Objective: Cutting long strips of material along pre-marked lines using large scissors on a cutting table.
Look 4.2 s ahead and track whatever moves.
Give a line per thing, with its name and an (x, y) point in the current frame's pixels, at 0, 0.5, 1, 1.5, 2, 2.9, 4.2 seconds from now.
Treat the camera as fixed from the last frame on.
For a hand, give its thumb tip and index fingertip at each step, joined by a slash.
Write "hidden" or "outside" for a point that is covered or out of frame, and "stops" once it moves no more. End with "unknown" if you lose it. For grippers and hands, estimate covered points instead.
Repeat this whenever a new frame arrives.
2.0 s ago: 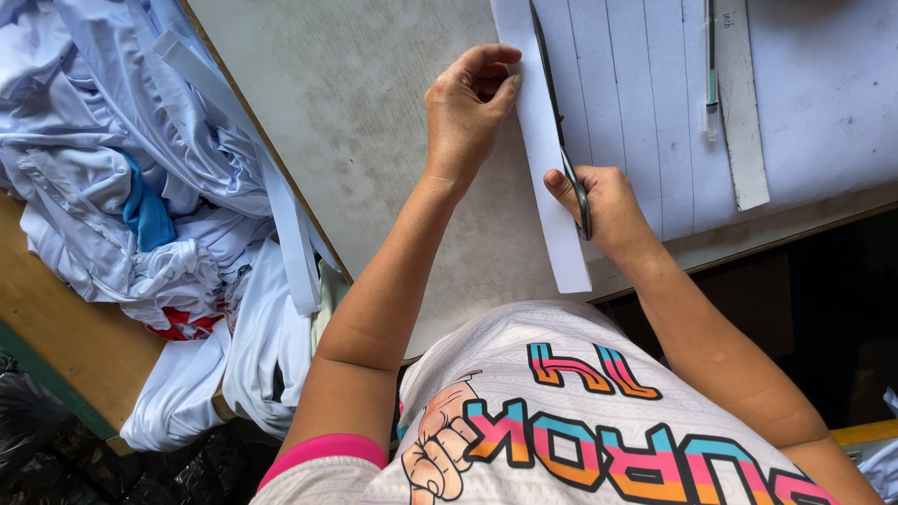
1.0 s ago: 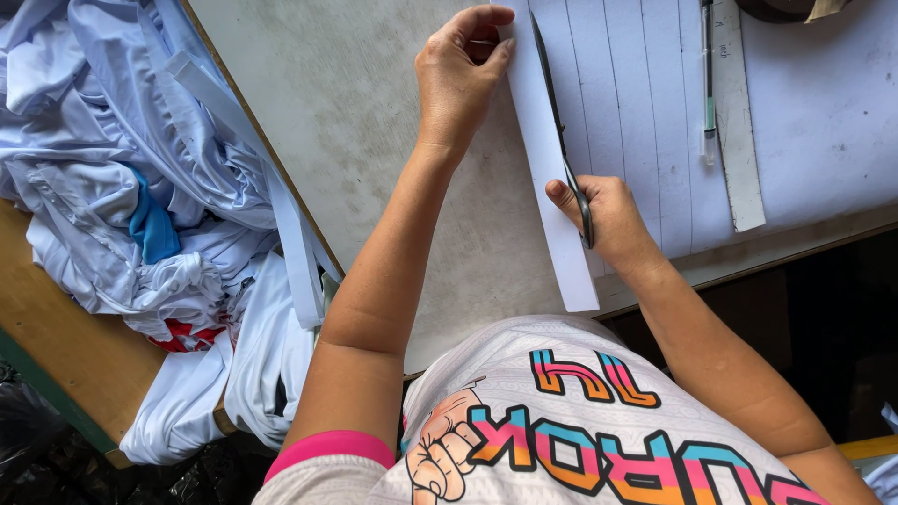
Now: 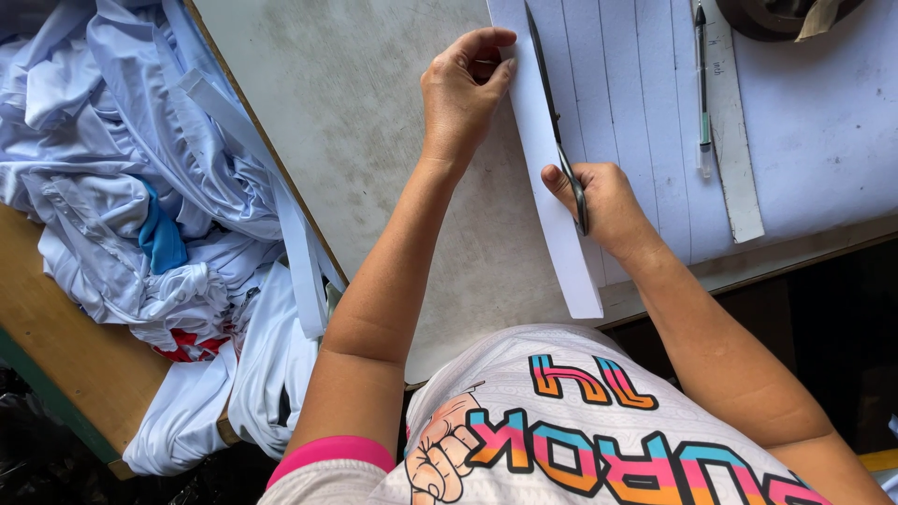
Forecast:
large black scissors: (556, 129) (550, 105) (550, 104) (541, 62) (541, 58) (531, 15) (649, 266)
long white fabric strip: (540, 151) (535, 143) (537, 136) (535, 130) (532, 122) (532, 115) (292, 215)
left hand: (511, 64)/(517, 41) (512, 62)/(514, 40) (500, 15)/outside (501, 15)/outside outside outside (219, 141)/(212, 114)
right hand: (539, 169)/(591, 198) (532, 144)/(585, 179) (533, 146)/(589, 175) (521, 96)/(580, 129) (520, 93)/(581, 127) (507, 45)/(570, 85) (646, 304)/(644, 327)

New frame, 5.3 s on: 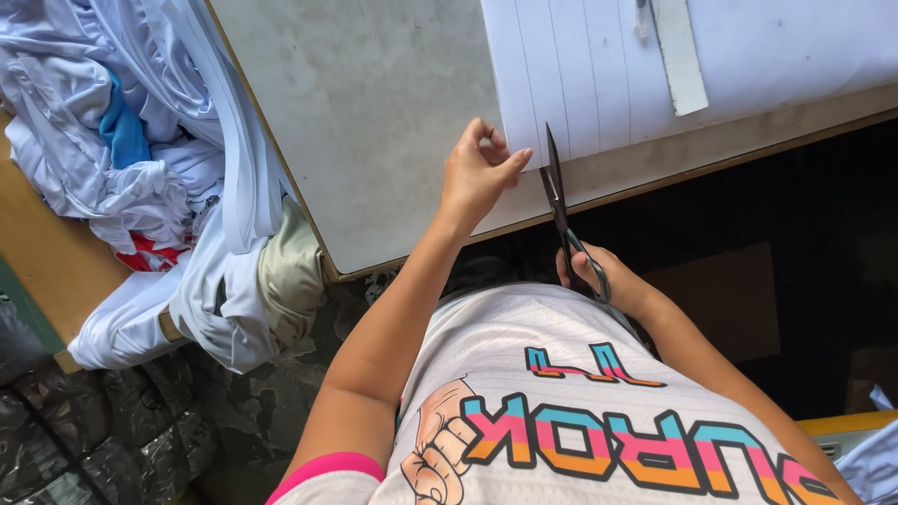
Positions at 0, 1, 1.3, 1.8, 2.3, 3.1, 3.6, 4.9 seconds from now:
large black scissors: (560, 213) (550, 210) (549, 208) (549, 207) (548, 207) (548, 200) (545, 188) (542, 169)
long white fabric strip: (516, 87) (518, 109) (517, 108) (519, 110) (517, 113) (514, 105) (513, 101) (510, 78)
left hand: (526, 153)/(503, 148) (521, 157)/(522, 157) (523, 156)/(524, 157) (526, 157)/(522, 149) (522, 160)/(518, 127) (524, 159)/(518, 123) (525, 160)/(518, 125) (519, 138)/(501, 94)
right hand: (574, 250)/(559, 280) (551, 253)/(550, 278) (553, 253)/(549, 278) (549, 255)/(552, 281) (544, 258)/(553, 284) (541, 251)/(554, 278) (538, 238)/(553, 268) (531, 203)/(544, 250)

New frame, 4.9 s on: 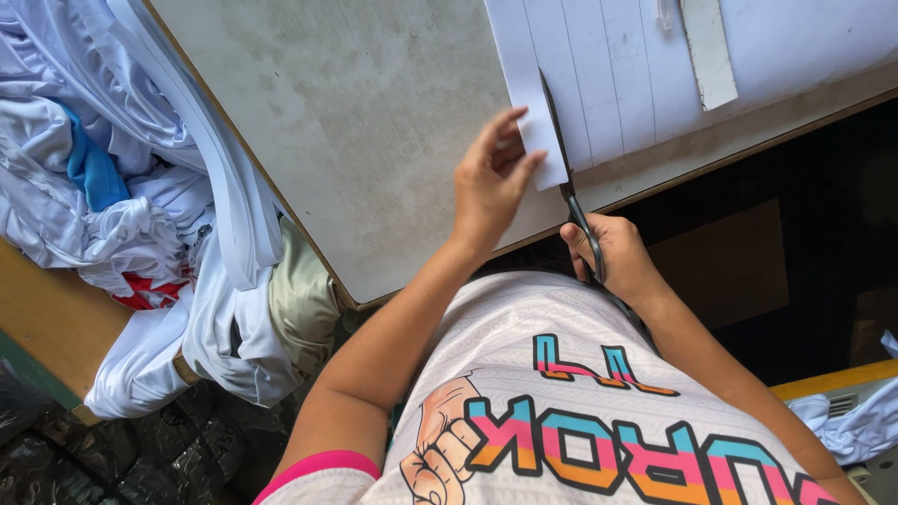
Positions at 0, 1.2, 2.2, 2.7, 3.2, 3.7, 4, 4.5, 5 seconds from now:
large black scissors: (567, 182) (562, 144) (561, 124) (555, 107) (549, 86) (550, 76) (554, 75) (549, 63) (537, 28)
long white fabric strip: (526, 90) (520, 62) (521, 56) (520, 51) (516, 45) (515, 31) (517, 28) (512, 13) outside
left hand: (541, 154)/(518, 108) (518, 104)/(512, 66) (503, 51)/(509, 21) (503, 53)/(508, 23) (504, 51)/(507, 20) (504, 29)/outside outside stops
right hand: (560, 221)/(576, 267) (549, 188)/(568, 237) (550, 181)/(575, 224) (544, 163)/(572, 209) (540, 144)/(569, 192) (538, 136)/(565, 184) (538, 132)/(567, 183) (534, 122)/(562, 168) (525, 87)/(555, 136)

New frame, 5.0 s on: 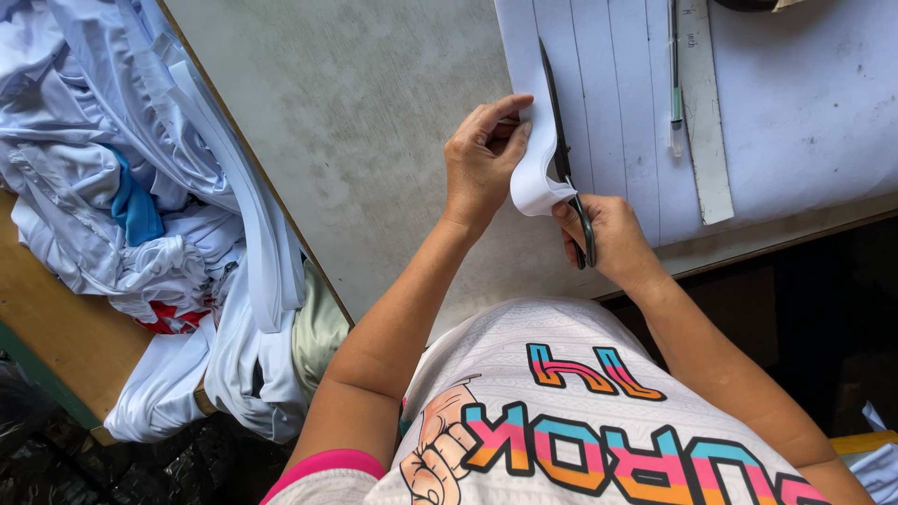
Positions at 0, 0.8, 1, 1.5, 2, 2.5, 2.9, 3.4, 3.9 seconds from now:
large black scissors: (564, 154) (565, 140) (566, 131) (564, 126) (554, 99) (557, 98) (556, 84) (548, 59) (537, 21)
long white fabric strip: (540, 126) (540, 116) (540, 109) (537, 106) (528, 108) (536, 116) (536, 118) (528, 112) (520, 106)
left hand: (526, 127)/(530, 102) (518, 73)/(518, 40) (517, 74)/(519, 43) (516, 73)/(521, 46) (517, 75)/(522, 45) outside outside outside outside
right hand: (550, 204)/(572, 243) (553, 206)/(562, 240) (554, 198)/(572, 230) (558, 202)/(570, 226) (544, 148)/(562, 195) (545, 150)/(564, 197) (542, 130)/(566, 180) (534, 102)/(557, 157) (522, 63)/(555, 127)

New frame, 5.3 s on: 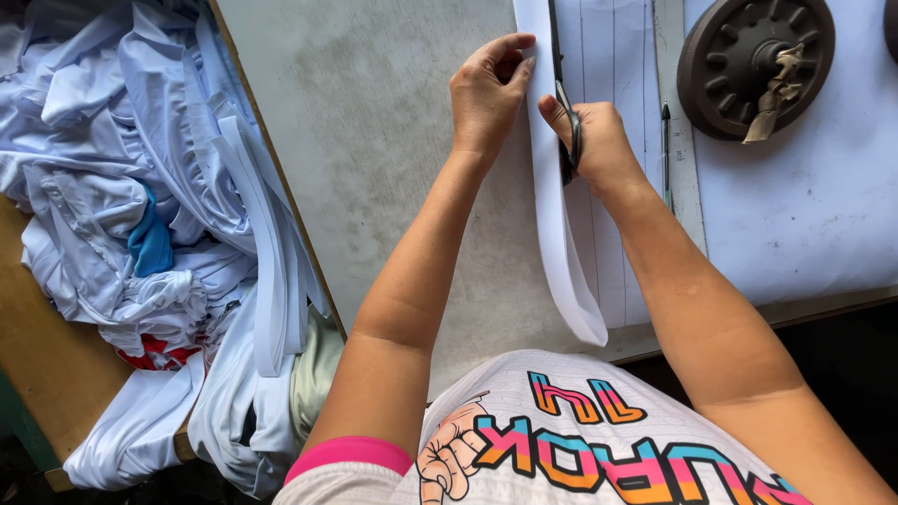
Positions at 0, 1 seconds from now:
large black scissors: (558, 73) (641, 330)
long white fabric strip: (547, 175) (318, 263)
left hand: (530, 62)/(533, 42) (319, 169)/(315, 151)
right hand: (537, 94)/(585, 139) (623, 381)/(635, 402)

